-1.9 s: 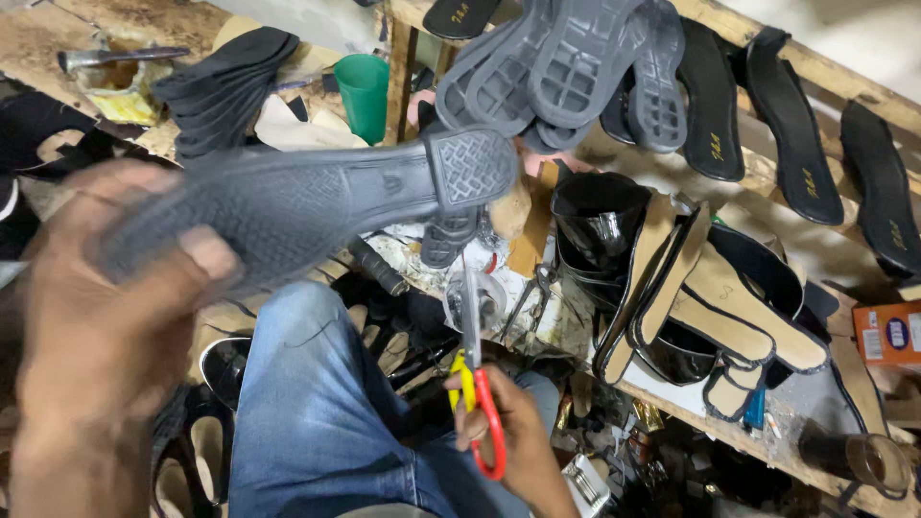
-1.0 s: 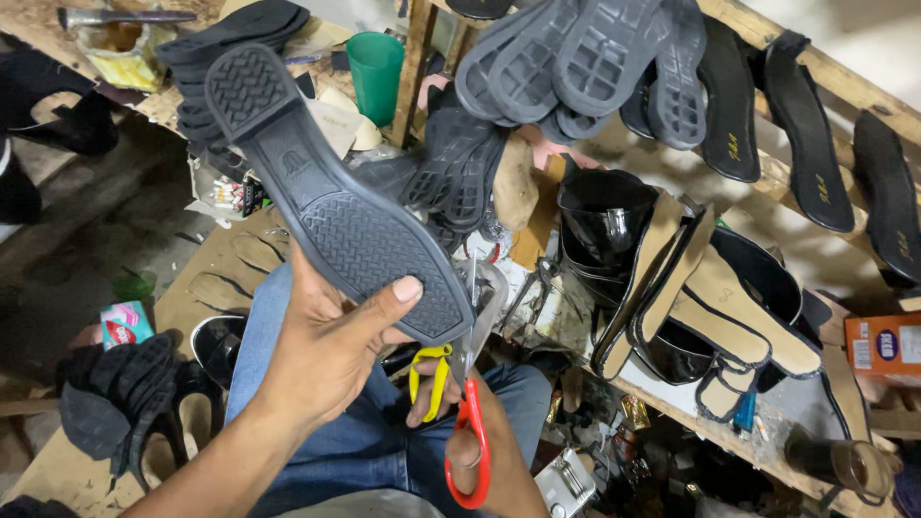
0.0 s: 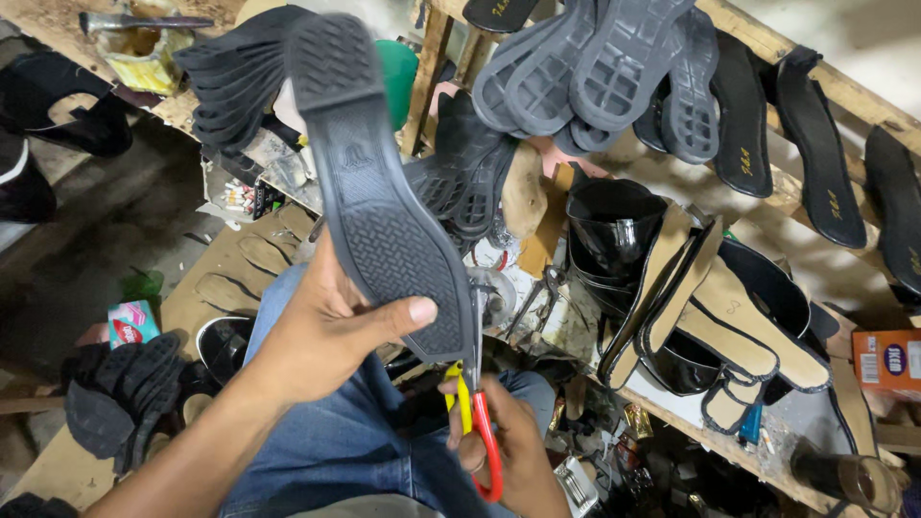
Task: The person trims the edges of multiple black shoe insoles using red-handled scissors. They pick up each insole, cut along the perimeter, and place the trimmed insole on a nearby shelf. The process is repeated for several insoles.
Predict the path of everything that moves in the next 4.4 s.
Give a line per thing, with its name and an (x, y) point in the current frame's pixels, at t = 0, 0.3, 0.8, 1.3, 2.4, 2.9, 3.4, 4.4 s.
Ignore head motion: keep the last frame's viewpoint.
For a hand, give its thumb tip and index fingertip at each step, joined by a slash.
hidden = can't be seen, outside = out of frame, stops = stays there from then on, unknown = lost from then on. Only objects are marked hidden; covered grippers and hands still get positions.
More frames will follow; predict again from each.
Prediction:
scissors with red and yellow handles: (473, 386) (502, 362) (543, 356) (522, 374) (499, 358) (510, 354) (509, 350) (503, 301)
dark gray rubber shoe sole: (377, 201) (407, 233) (524, 222) hidden (628, 5) stops
left hand: (422, 303)/(391, 205) (430, 319)/(427, 239) (528, 234)/(498, 92) unknown
right hand: (452, 440)/(452, 393) (471, 406)/(475, 387) (511, 383)/(492, 371) (493, 401)/(481, 389) (477, 382)/(463, 390) (483, 374)/(471, 373) (487, 373)/(476, 368) (484, 313)/(474, 306)

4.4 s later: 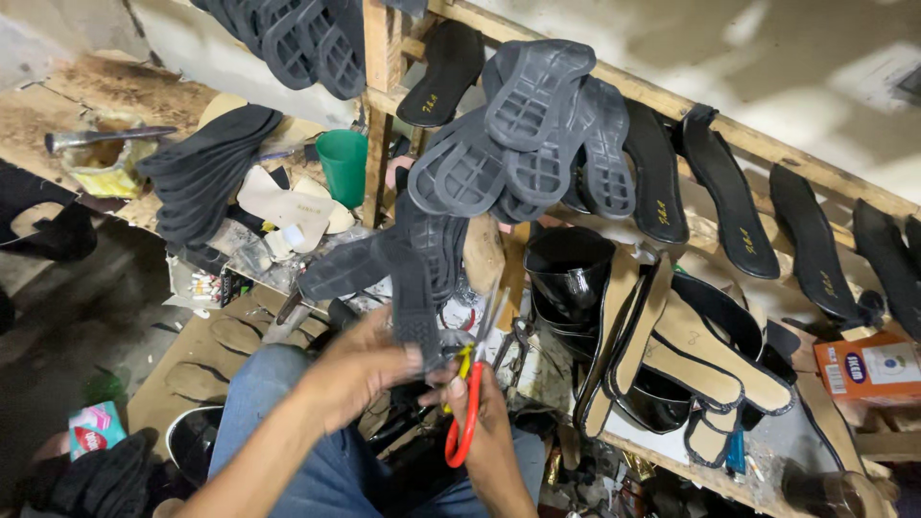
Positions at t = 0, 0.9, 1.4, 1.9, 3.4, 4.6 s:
scissors with red and yellow handles: (472, 363) (458, 435) (451, 441) (466, 443) (451, 355) (450, 462)
dark gray rubber shoe sole: (413, 305) (406, 381) (406, 376) (411, 404) (371, 407) (346, 292)
left hand: (409, 352)/(403, 301) (422, 377)/(405, 286) (412, 367)/(407, 291) (425, 406)/(445, 342) (362, 444)/(373, 378) (384, 371)/(356, 287)
right hand: (453, 377)/(446, 370) (449, 474)/(448, 413) outside/(432, 434) outside/(430, 442) (407, 415)/(417, 382) outside/(416, 470)

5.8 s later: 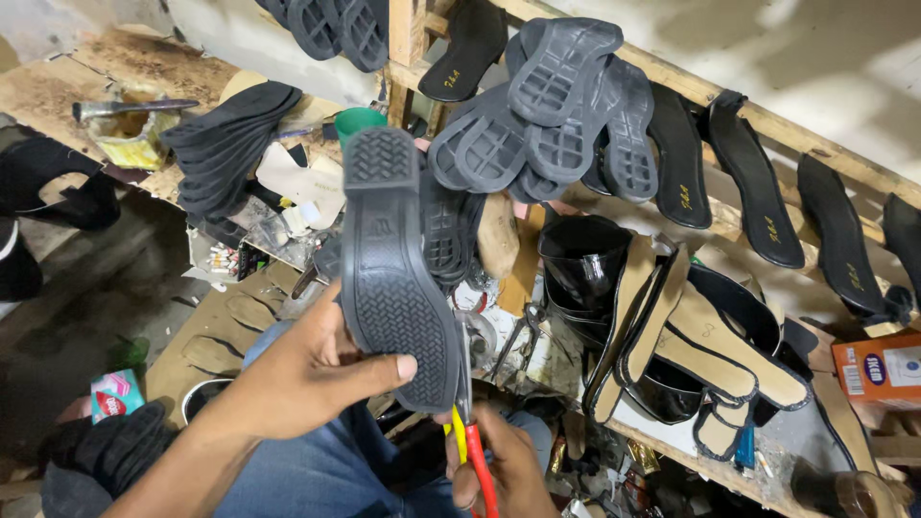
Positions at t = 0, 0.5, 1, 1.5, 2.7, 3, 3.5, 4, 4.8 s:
scissors with red and yellow handles: (465, 414) (456, 409) (454, 419) (477, 445) (462, 416) (464, 416) (469, 410) stops
dark gray rubber shoe sole: (394, 276) (383, 281) (403, 323) (426, 388) (416, 402) (423, 389) (413, 373) (403, 340) (391, 345)
left hand: (403, 365)/(401, 277) (386, 313)/(388, 240) (402, 330)/(410, 276) (434, 367)/(440, 311) (422, 368)/(440, 330) (422, 363)/(440, 320) (417, 367)/(442, 320) (390, 346)/(431, 299) (386, 340)/(412, 301)
right hand: (449, 455)/(445, 419) (463, 430)/(440, 417) (476, 420)/(439, 434) (447, 454)/(454, 406) (455, 479)/(435, 371) (456, 492)/(426, 392) (451, 479)/(444, 395) (462, 451)/(452, 427) (462, 443)/(461, 413)

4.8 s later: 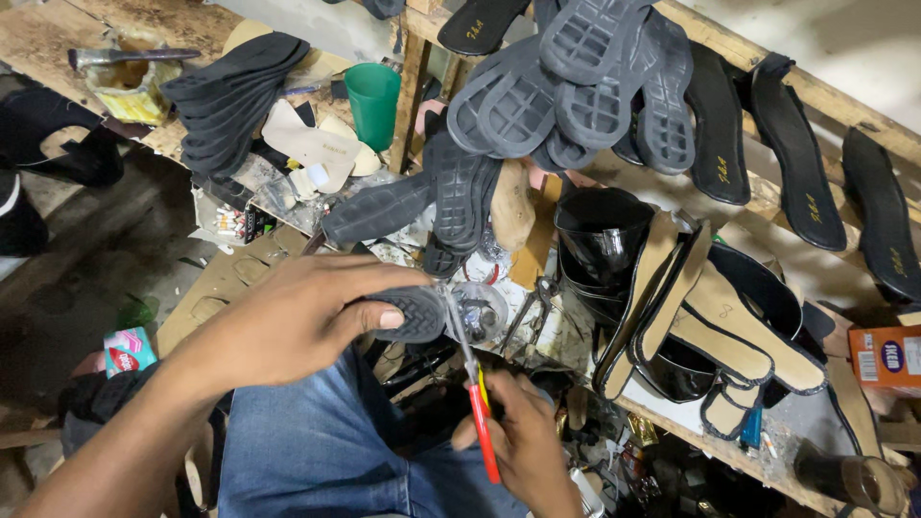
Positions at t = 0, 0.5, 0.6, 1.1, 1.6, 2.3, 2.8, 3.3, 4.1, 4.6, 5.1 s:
scissors with red and yellow handles: (473, 377) (466, 334) (464, 334) (466, 383) (460, 397) (461, 393) (454, 389) (460, 395) (467, 374) stops
dark gray rubber shoe sole: (403, 314) (430, 329) (415, 341) (394, 270) (370, 227) (393, 251) (386, 261) (390, 281) (413, 327) (418, 341) (407, 345)
left hand: (397, 309)/(426, 269) (400, 371)/(426, 314) (406, 378)/(429, 322) (419, 313)/(401, 242) (409, 305)/(410, 233) (407, 325)/(424, 265) (412, 321)/(411, 242) (413, 317)/(409, 262) (432, 351)/(438, 300) (425, 381)/(439, 326) (401, 395)/(429, 338)
right hand: (470, 413)/(470, 384) (442, 373)/(446, 360) (444, 381)/(445, 355) (478, 475)/(427, 372) (438, 457)/(436, 407) (445, 433)/(442, 401) (444, 441)/(439, 407) (448, 452)/(438, 385) (448, 417)/(441, 392) (463, 423)/(443, 377) (461, 417)/(443, 375)

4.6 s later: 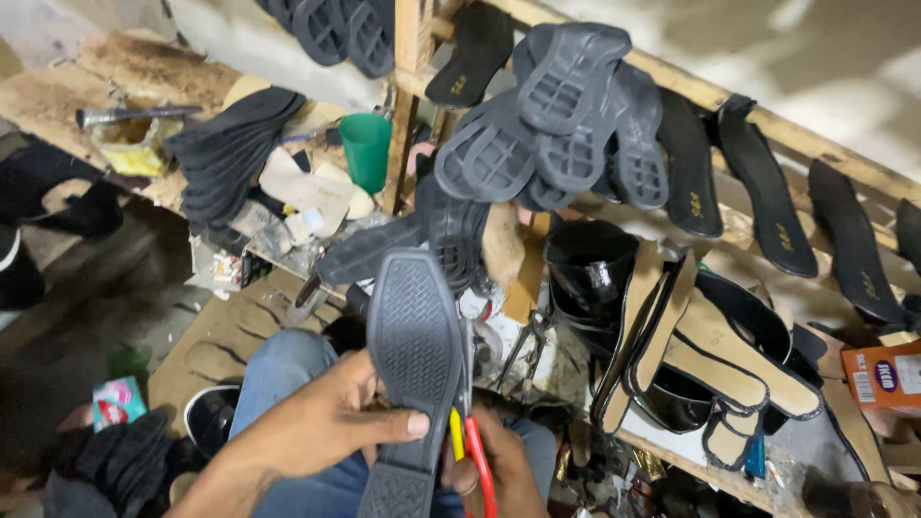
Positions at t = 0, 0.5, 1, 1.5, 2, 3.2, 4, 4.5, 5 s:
scissors with red and yellow handles: (465, 410) (461, 408) (516, 403) (591, 395) (587, 405) (500, 378) (477, 396) (464, 425) (464, 431)
dark gray rubber shoe sole: (413, 381) (402, 386) (434, 423) (553, 268) outside (587, 96) stops
dark gray rubber shoe sole: (453, 233) (453, 233) (453, 233) (453, 233) hidden (448, 242) (405, 342) (428, 361) (428, 371)
left hand: (420, 423)/(434, 365) (397, 438)/(424, 378) (392, 486)/(416, 455) (488, 363)/(520, 306) (809, 109)/(817, 55) (459, 268)/(455, 237) (406, 318)/(417, 298) (439, 368)/(441, 329) (438, 374)/(442, 335)
right hand: (460, 465)/(439, 417) (458, 458)/(439, 415) (469, 437)/(476, 404) (545, 403)/(538, 388) (538, 420)/(532, 405) (468, 407)/(464, 407) (437, 435)/(451, 401) (459, 484)/(449, 405) (468, 496)/(435, 414)

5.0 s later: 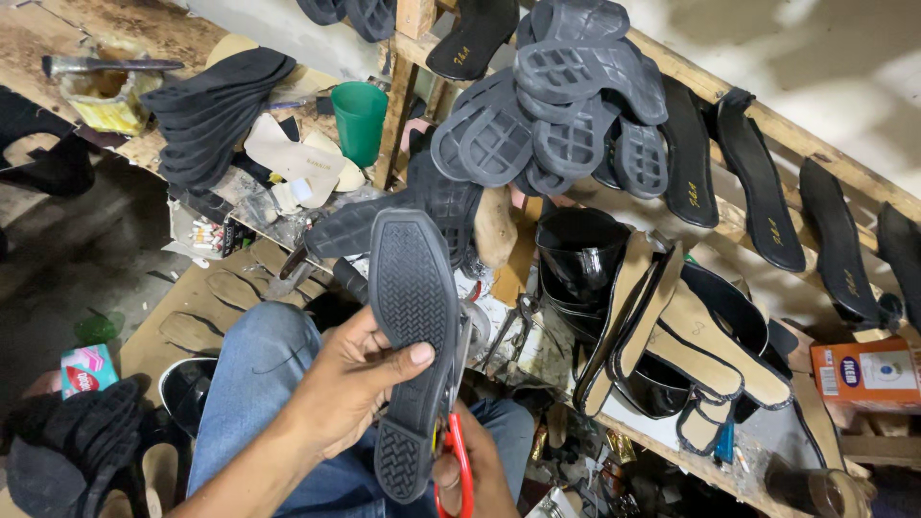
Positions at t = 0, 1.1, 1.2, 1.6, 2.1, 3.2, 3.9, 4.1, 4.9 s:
scissors with red and yellow handles: (448, 410) (434, 398) (439, 400) (433, 407) (428, 406) (445, 404) (451, 403) (453, 398) (434, 381)
dark gray rubber shoe sole: (413, 350) (395, 348) (400, 350) (394, 348) (386, 336) (381, 348) (379, 355) (382, 350) (345, 247)
left hand: (425, 353)/(430, 314) (405, 323)/(404, 288) (406, 324)/(405, 285) (403, 321)/(405, 277) (396, 310)/(398, 266) (404, 341)/(420, 286) (403, 359)/(434, 317) (402, 353)/(440, 313) (274, 243)/(244, 210)
right hand: (449, 474)/(418, 394) (412, 445)/(424, 372) (439, 467)/(419, 372) (415, 460)/(413, 424) (409, 456)/(406, 411) (423, 450)/(426, 414) (442, 451)/(425, 419) (453, 437)/(436, 418) (422, 425)/(411, 405)

